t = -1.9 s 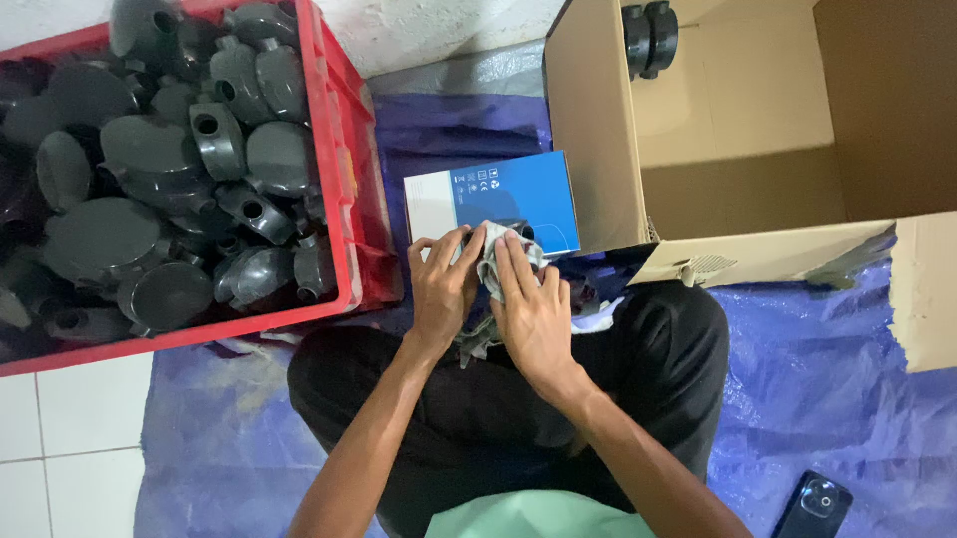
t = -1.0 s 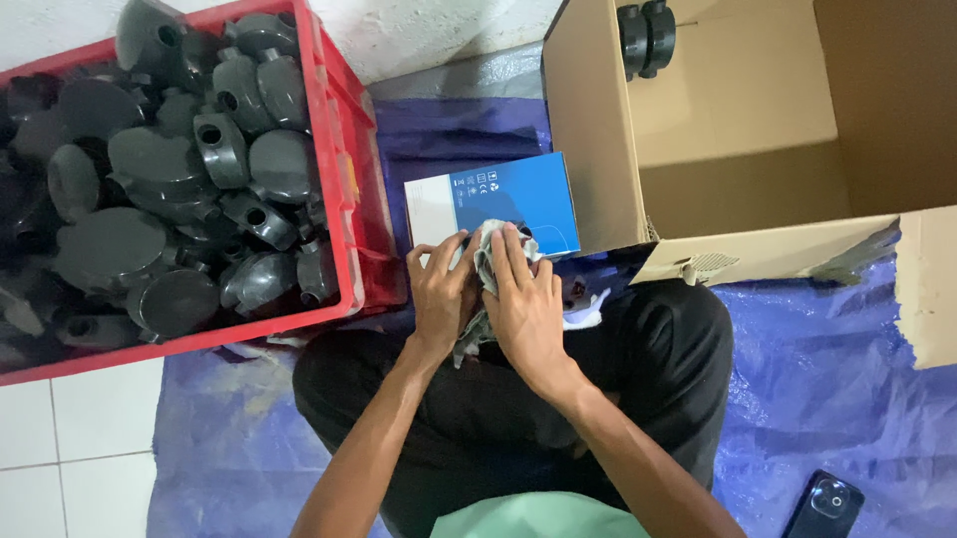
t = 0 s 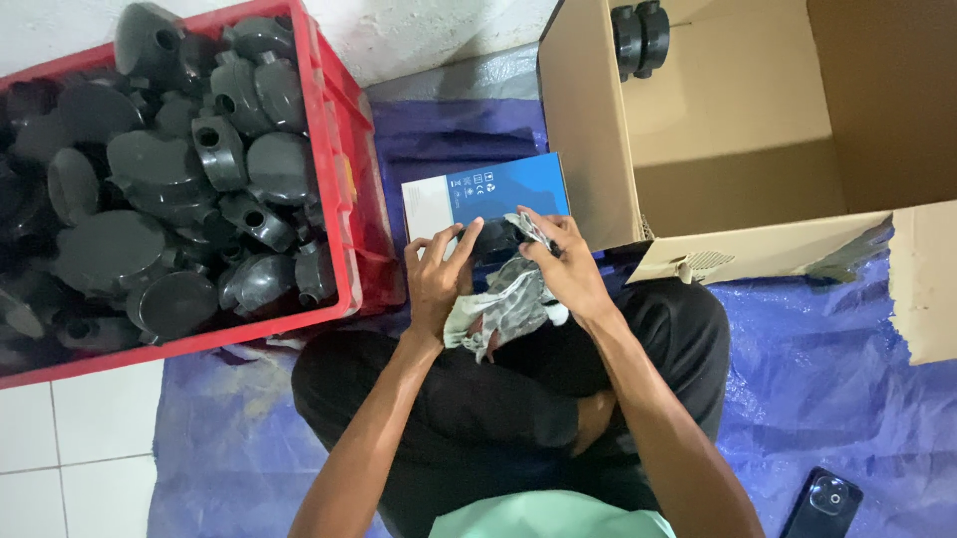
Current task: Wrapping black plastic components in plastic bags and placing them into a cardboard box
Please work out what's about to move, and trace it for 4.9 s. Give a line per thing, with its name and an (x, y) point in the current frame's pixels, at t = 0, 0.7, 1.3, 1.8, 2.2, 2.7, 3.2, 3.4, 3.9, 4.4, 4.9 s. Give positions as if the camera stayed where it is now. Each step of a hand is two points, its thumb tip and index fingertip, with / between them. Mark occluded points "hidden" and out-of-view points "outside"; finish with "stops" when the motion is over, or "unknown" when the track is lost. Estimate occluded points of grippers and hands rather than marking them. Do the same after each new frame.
grey-white cloth rag: (510, 293) (499, 284) (495, 266) (507, 285) (512, 285) (510, 292) (508, 289) (505, 287) (502, 287) (501, 290) (509, 286)
left hand: (459, 246)/(485, 219) (470, 245)/(480, 206) (465, 239)/(476, 203) (479, 242)/(479, 204) (479, 241)/(509, 207) (460, 246)/(497, 218) (468, 243)/(477, 209) (474, 243)/(485, 210) (462, 247)/(491, 208) (463, 250)/(497, 215) (471, 240)/(492, 212)
right hand: (527, 248)/(523, 210) (510, 256)/(529, 239) (499, 263)/(500, 243) (517, 238)/(520, 216) (521, 243)/(525, 216) (519, 248)/(521, 220) (520, 245)/(521, 215) (517, 247)/(521, 218) (512, 253)/(511, 213) (505, 254)/(501, 212) (522, 255)/(518, 215)

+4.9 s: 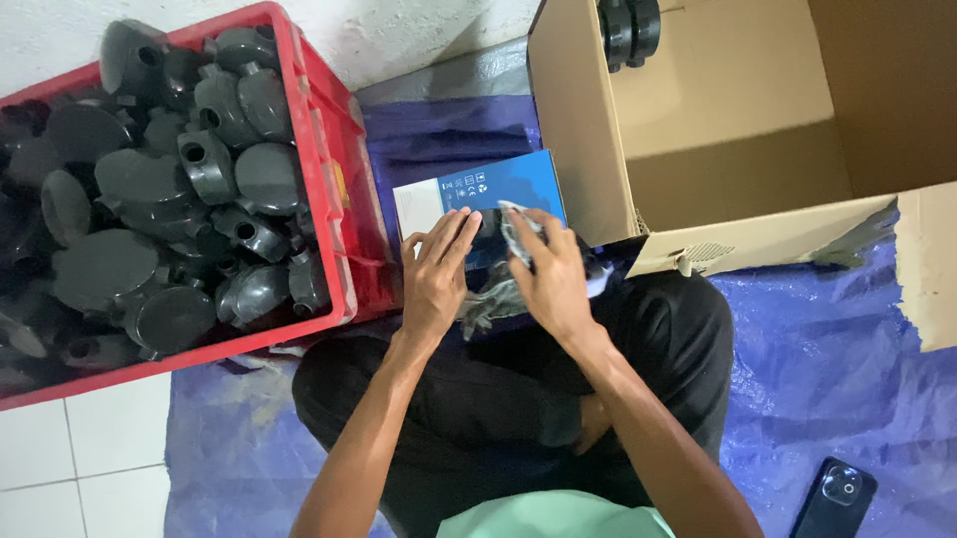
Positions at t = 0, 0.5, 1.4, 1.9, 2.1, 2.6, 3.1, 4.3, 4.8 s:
round black plastic component: (487, 236) (486, 233) (488, 227) (482, 220) (483, 222) (491, 223) stops
grey-white cloth rag: (501, 288) (497, 286) (499, 305) (500, 283) (505, 292) (515, 284) (518, 307) (504, 288) (515, 299)
left hand: (461, 243)/(479, 215) (465, 239)/(477, 210) (476, 213)/(484, 190) (487, 258)/(458, 195) (489, 257)/(454, 191) (495, 255)/(470, 190) (486, 229)/(479, 189) (493, 259)/(466, 201) (488, 258)/(464, 204)
right hand: (513, 256)/(507, 216) (507, 256)/(508, 210) (513, 260)/(523, 224) (490, 250)/(487, 235) (495, 249)/(484, 231) (525, 228)/(518, 212) (535, 242)/(529, 238) (518, 260)/(517, 226) (529, 266)/(526, 238)

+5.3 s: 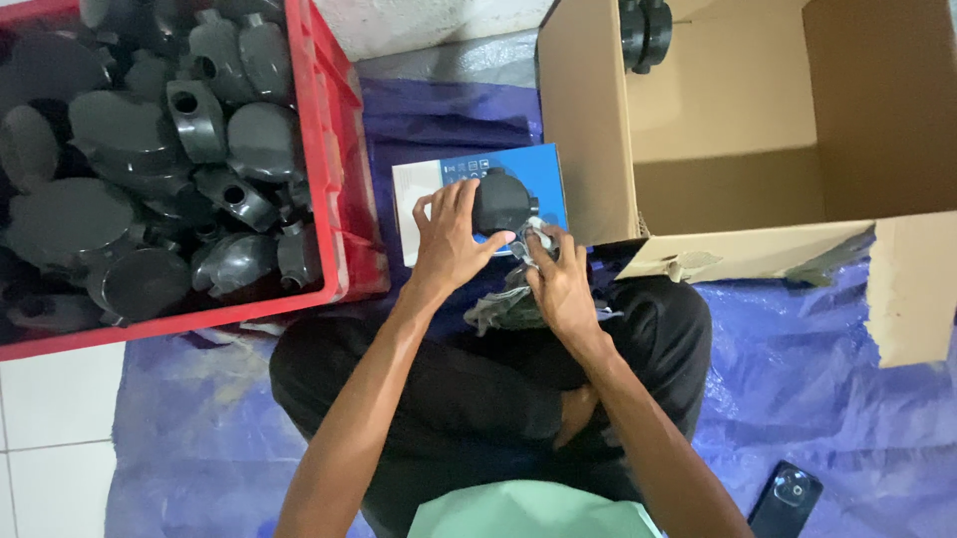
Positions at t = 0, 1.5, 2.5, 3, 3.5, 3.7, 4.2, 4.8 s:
grey-white cloth rag: (522, 293) (513, 298) (510, 274) (518, 290) (509, 293) (517, 300) (522, 275) (524, 272)
left hand: (508, 239)/(477, 182) (492, 248)/(484, 190) (489, 247)/(502, 184) (503, 240)/(481, 190) (502, 239)/(481, 191) (502, 239)/(480, 189) (499, 239)/(488, 185) (498, 239)/(489, 185)
right hand: (534, 269)/(526, 236) (530, 259)/(526, 222) (539, 229)/(542, 193) (542, 252)/(542, 214) (532, 255)/(530, 220) (540, 258)/(539, 225) (543, 237)/(534, 198) (536, 224)/(523, 191)

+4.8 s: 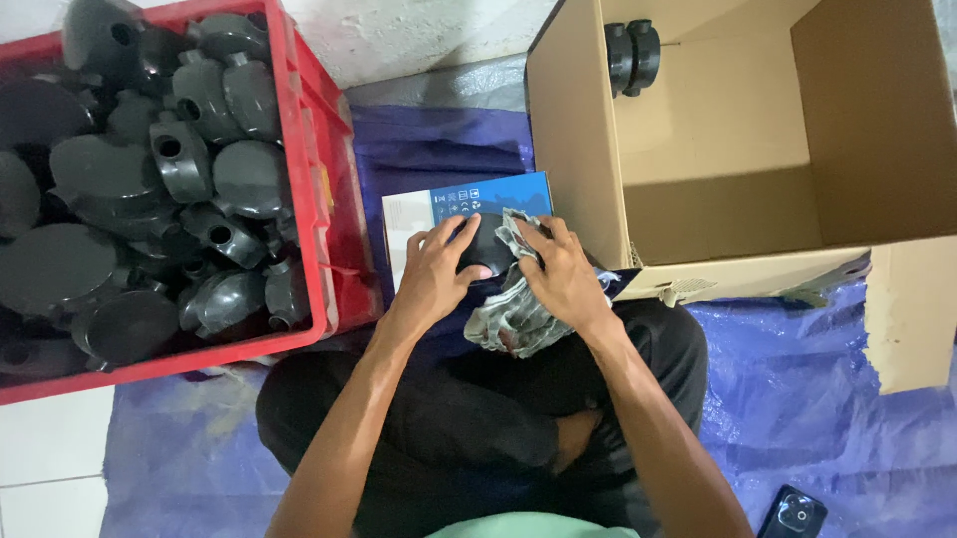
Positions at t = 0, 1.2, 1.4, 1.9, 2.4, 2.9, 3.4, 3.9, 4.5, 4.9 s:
grey-white cloth rag: (517, 306) (502, 326) (503, 311) (505, 309) (508, 311) (497, 316) (491, 324) (510, 341) (501, 319) (507, 326)
left hand: (490, 271)/(480, 218) (484, 273)/(479, 218) (489, 271)/(479, 217) (488, 272)/(477, 215) (488, 272)/(469, 217) (487, 286)/(469, 220) (474, 285)/(468, 221) (479, 286)/(470, 221) stops
right hand: (528, 257)/(514, 224) (516, 310)/(509, 259) (517, 280)/(509, 232) (513, 275)/(500, 235) (509, 283)/(496, 244) (497, 280)/(490, 246) (485, 301)/(473, 265) (503, 315)/(485, 284) (498, 309)/(486, 263) (496, 298)/(482, 268)

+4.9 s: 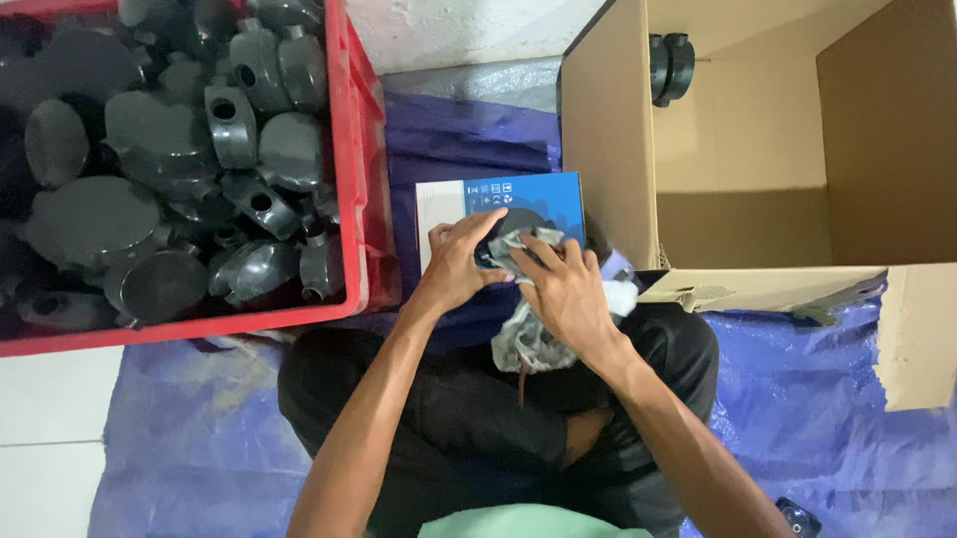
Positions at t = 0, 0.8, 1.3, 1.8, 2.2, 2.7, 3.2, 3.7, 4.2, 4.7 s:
grey-white cloth rag: (535, 315) (538, 292) (552, 298) (557, 278) (551, 306) (552, 303) (550, 287) (557, 303) (553, 322) (546, 304)
left hand: (505, 281)/(505, 210) (502, 278)/(492, 222) (505, 274)/(501, 256) (501, 273)/(499, 257) (504, 270)/(491, 273) (505, 272)/(479, 235) (503, 272)/(500, 223) (499, 273)/(507, 240) (484, 259)/(508, 236) (504, 280)/(520, 234)
right hand: (526, 288)/(515, 257) (526, 263)/(518, 226) (539, 272)/(525, 240) (520, 247)/(510, 224) (533, 287)/(519, 258) (508, 284)/(492, 259) (545, 259)/(540, 220) (556, 281)/(549, 240) (556, 291)/(554, 255) (556, 255)/(557, 224)

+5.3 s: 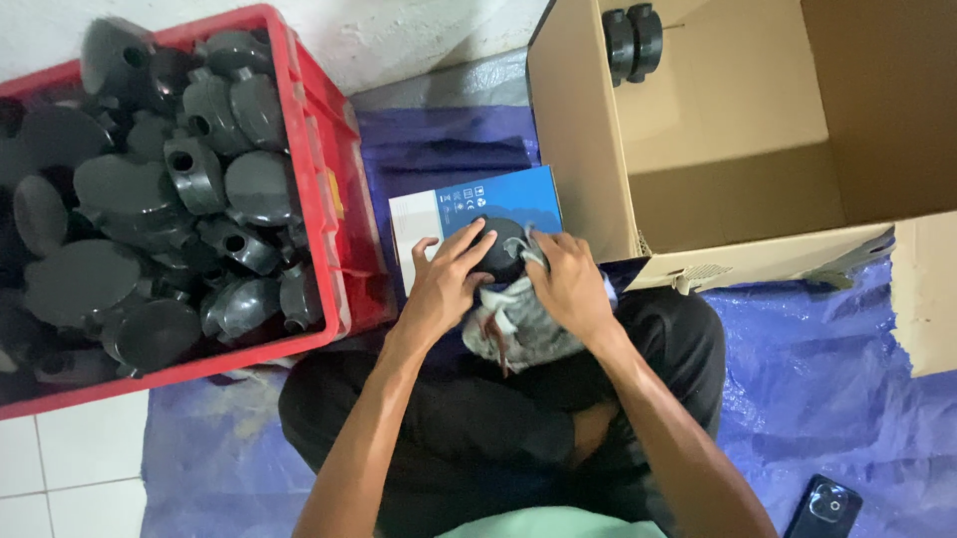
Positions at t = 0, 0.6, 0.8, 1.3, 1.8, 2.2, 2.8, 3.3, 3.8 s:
grey-white cloth rag: (522, 315) (526, 321) (523, 297) (525, 297) (513, 306) (507, 303) (510, 320) (535, 312) (550, 324)
left hand: (484, 275)/(494, 235) (489, 280)/(476, 237) (484, 281)/(476, 238) (482, 281)/(474, 237) (489, 280)/(473, 238) (490, 278)/(475, 236) (484, 280)/(462, 226) (491, 280)/(470, 213) (495, 279)/(476, 218)
right hand: (531, 261)/(532, 236) (530, 265)/(533, 239) (515, 236)/(507, 215) (499, 245)/(490, 224) (515, 274)/(505, 231) (501, 279)/(483, 245) (495, 301)/(473, 274) (527, 292)/(527, 241) (532, 340)/(525, 295)

